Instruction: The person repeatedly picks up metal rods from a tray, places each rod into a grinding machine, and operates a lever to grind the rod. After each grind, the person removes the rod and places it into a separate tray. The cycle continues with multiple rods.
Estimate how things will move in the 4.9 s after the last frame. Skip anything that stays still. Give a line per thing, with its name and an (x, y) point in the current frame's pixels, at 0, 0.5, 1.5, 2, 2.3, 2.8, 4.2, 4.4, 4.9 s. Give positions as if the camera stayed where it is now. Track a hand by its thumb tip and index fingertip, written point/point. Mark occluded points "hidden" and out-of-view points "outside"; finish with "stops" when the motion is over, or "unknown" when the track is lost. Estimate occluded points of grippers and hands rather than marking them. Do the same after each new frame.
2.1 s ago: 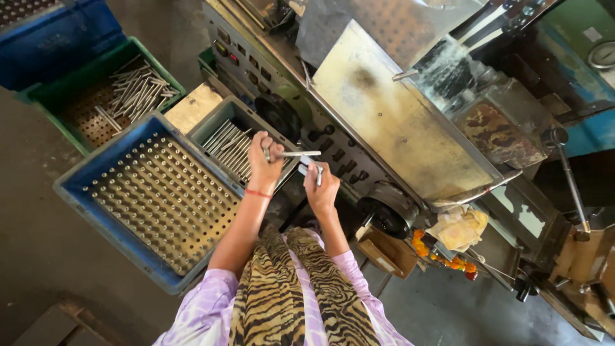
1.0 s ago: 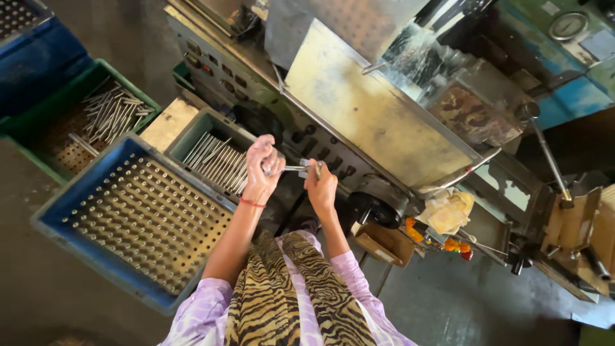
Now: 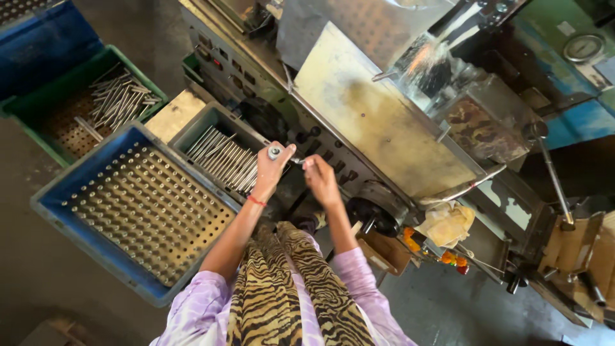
ring-shaped driving clamp with screw: (276, 153) (250, 164) (325, 167) (314, 179) (305, 181) (282, 169) (318, 186) (323, 181) (334, 175)
steel rod: (274, 152) (248, 165) (247, 189) hidden hidden hidden hidden hidden hidden
steel rod: hidden hidden hidden hidden (166, 257) (275, 176) (310, 193) (315, 188) (327, 179)
left hand: (291, 145)/(285, 157) (267, 151)/(255, 165) (244, 191)/(247, 188) (173, 255)/(173, 261) (171, 249)/(165, 255) (282, 180)/(281, 160) (329, 198)/(325, 190) (332, 191)/(332, 185) (342, 182)/(342, 175)
right hand: (308, 159)/(305, 167) (285, 156)/(273, 157) (341, 180)/(342, 177) (326, 189)/(329, 185) (318, 190)/(321, 185) (306, 178)/(302, 172) (337, 207)/(338, 201) (340, 204)/(341, 203) (354, 204)/(347, 211)

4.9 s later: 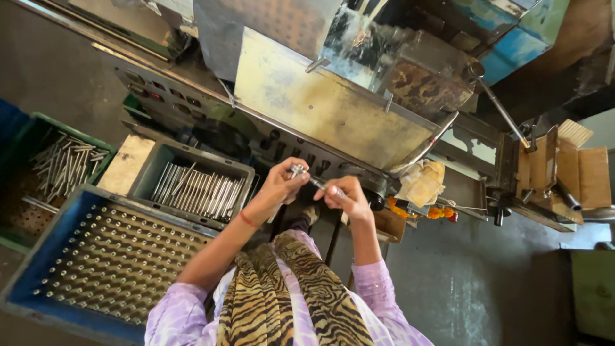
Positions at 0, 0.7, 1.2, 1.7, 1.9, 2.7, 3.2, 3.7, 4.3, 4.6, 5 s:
ring-shaped driving clamp with screw: (298, 172) (346, 128) (357, 32) (350, 27) (351, 24) (340, 13) (342, 11) hidden hidden hidden hidden
ring-shaped driving clamp with screw: hidden hidden (345, 8) (344, 13) (349, 13) (336, 13) (336, 12) outside (279, 107) (240, 143) (217, 158)
steel rod: (293, 178) (340, 133) (365, 52) (359, 44) (359, 45) (359, 22) (361, 20) (363, 20) (363, 20) (363, 20) hidden
steel rod: hidden hidden (361, 17) (357, 26) (354, 31) (351, 23) (353, 22) (368, 5) (279, 108) (239, 143) (216, 159)
long steel tailstock lever: (503, 111) (503, 111) (498, 111) (491, 120) (493, 117) (494, 116) (495, 118) (503, 112) stops
left hand: (307, 176)/(305, 170) (358, 133)/(355, 127) (377, 21)/(366, 23) (362, 18)/(353, 13) (366, 20)/(358, 15) (360, 13)/(341, 7) (362, 8)/(342, 3) outside (291, 107)/(276, 107) (254, 132)/(247, 150) (232, 147)/(231, 162)
right hand: (326, 193)/(322, 202) (373, 152)/(372, 156) (522, 110)/(525, 122) (518, 135)/(512, 147) (526, 131)/(518, 145) (521, 136)/(514, 148) (517, 148)/(512, 162) (445, 201)/(437, 210) (396, 191)/(392, 189) (286, 141)/(279, 151) (248, 144)/(248, 156)

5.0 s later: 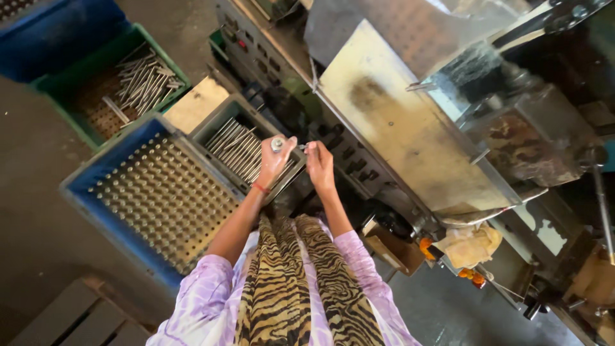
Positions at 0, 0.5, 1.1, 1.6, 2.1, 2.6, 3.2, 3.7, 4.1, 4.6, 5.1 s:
ring-shaped driving clamp with screw: (278, 144) (257, 147) (338, 168) (324, 189) (318, 194) (325, 185) (332, 203) (329, 188) (337, 193) (340, 209) (348, 202)
steel rod: (277, 144) (256, 147) hidden hidden hidden hidden hidden hidden hidden hidden hidden
steel rod: hidden hidden hidden hidden (189, 248) (319, 191) (323, 209) (303, 206) (312, 212) (329, 215) (323, 222)
left hand: (295, 137)/(288, 151) (269, 134)/(270, 147) (214, 196)/(216, 197) (198, 246)/(200, 245) (192, 241)/(184, 245) (322, 196)/(327, 175) (336, 215)/(336, 199) (337, 196)/(335, 190) (347, 205)/(347, 196) (350, 221)/(349, 208) (355, 213)/(356, 204)
right hand: (312, 141)/(306, 152) (278, 146)/(280, 141) (355, 179)/(356, 177) (338, 199)/(339, 194) (330, 202)/(333, 198) (345, 199)/(342, 192) (353, 211)/(345, 210) (347, 207)/(350, 206) (351, 211)/(355, 207) (353, 231)/(357, 222) (363, 220)/(365, 220)

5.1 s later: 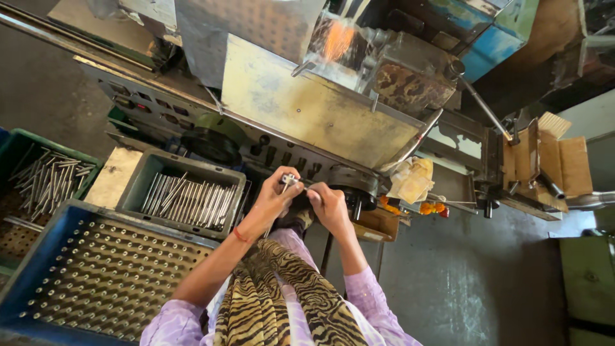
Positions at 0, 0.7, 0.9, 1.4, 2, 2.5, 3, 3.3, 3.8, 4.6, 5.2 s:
ring-shaped driving clamp with screw: (288, 180) (285, 176) (288, 177) (287, 177) (296, 175) (303, 150) (315, 135) (337, 132) (392, 74) (334, 30) (334, 26)
steel rod: hidden hidden hidden hidden hidden hidden hidden hidden (355, 12) (346, 21) (339, 31)
steel rod: (277, 209) (274, 205) (278, 207) (273, 205) (289, 201) (291, 177) (310, 144) (330, 140) (378, 91) (342, 47) (343, 44)
long steel tailstock lever: (486, 109) (486, 109) (486, 109) (486, 109) (486, 109) (486, 109) (486, 109) (486, 109) (486, 109) (474, 113) (477, 109)
left hand: (300, 187)/(297, 180) (294, 178)/(295, 179) (299, 181)/(299, 182) (298, 184)/(296, 187) (310, 186)/(308, 185) (310, 151)/(311, 156) (328, 141)/(324, 141) (350, 139)/(343, 137) (395, 83)/(396, 81) (344, 24)/(336, 19) (341, 18)/(331, 19)
right hand: (311, 192)/(314, 192) (313, 194)/(316, 191) (311, 194)/(315, 191) (304, 196)/(313, 188) (300, 204)/(297, 204) (329, 169)/(330, 166) (336, 153)/(339, 146) (353, 149)/(355, 141) (425, 107)/(428, 102) (500, 128)/(494, 141) (505, 125)/(499, 139)

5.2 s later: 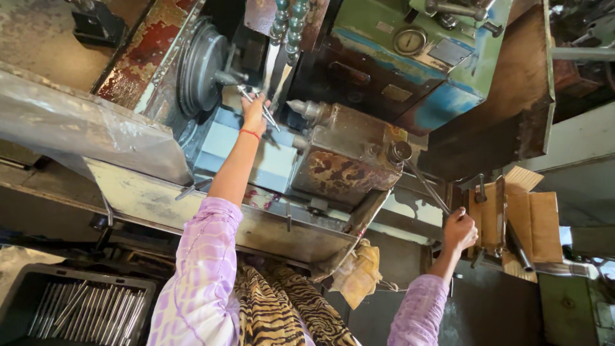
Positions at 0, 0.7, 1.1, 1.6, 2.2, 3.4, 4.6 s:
small steel snap gauge: (288, 219) (288, 219) (288, 219) (288, 219) (292, 216) (143, 338) outside
ring-shaped driving clamp with screw: (243, 90) (229, 91) (230, 90) (233, 104) (146, 239) (124, 324) (120, 308)
ring-shaped driving clamp with screw: (256, 94) (242, 87) (242, 86) (245, 92) hidden hidden hidden
steel rod: (258, 107) (248, 97) (252, 97) (244, 138) (135, 256) (131, 342) (141, 318)
steel rod: (268, 114) (264, 95) (266, 95) (263, 94) (263, 94) hidden hidden
long steel tailstock lever: (430, 188) (427, 191) (432, 193) (434, 201) stops
left hand: (264, 84)/(254, 83) (256, 80)/(241, 77) (255, 77)/(242, 75) (252, 111)/(252, 122) (161, 236)/(157, 246) (110, 299)/(105, 308) (100, 282)/(99, 302)
right hand: (462, 205)/(457, 216) (456, 211)/(452, 221) (449, 224)/(460, 223) (350, 288)/(357, 287) (297, 202)/(313, 201) (162, 308)/(170, 302) (177, 330)/(186, 325)

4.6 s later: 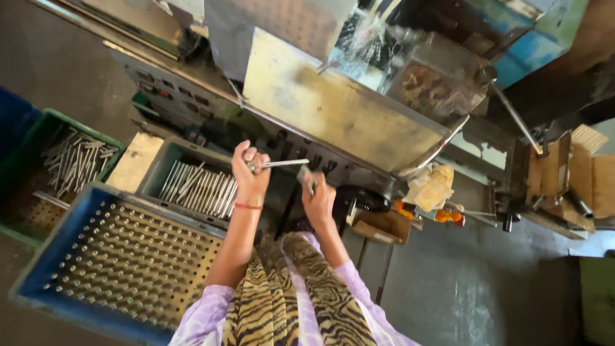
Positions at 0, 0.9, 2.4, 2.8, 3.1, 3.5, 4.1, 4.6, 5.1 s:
small steel snap gauge: (307, 178) (317, 180) (425, 111) (415, 111) stops
ring-shaped driving clamp with screw: (253, 166) (279, 184) (277, 164) (277, 162) (276, 172) (266, 185) (255, 189) (248, 185) (294, 142)
steel rod: (281, 163) (299, 182) (276, 168) (277, 162) (275, 172) (264, 186) (253, 189) (247, 185) hidden
left hand: (244, 141)/(241, 156) (279, 162)/(274, 163) (289, 166)/(277, 165) (297, 158)/(288, 170) (290, 164)/(283, 179) (280, 176)/(264, 188) (268, 177)/(263, 192) (260, 168)/(255, 185) (236, 184)/(236, 183)
right hand: (306, 177)/(309, 178) (313, 177)/(317, 180) (419, 104)/(426, 112) (313, 172)/(309, 172) (300, 177)/(294, 186) (299, 171)/(292, 183) (288, 181)/(278, 187) (276, 177)/(270, 177) (312, 152)/(314, 151)

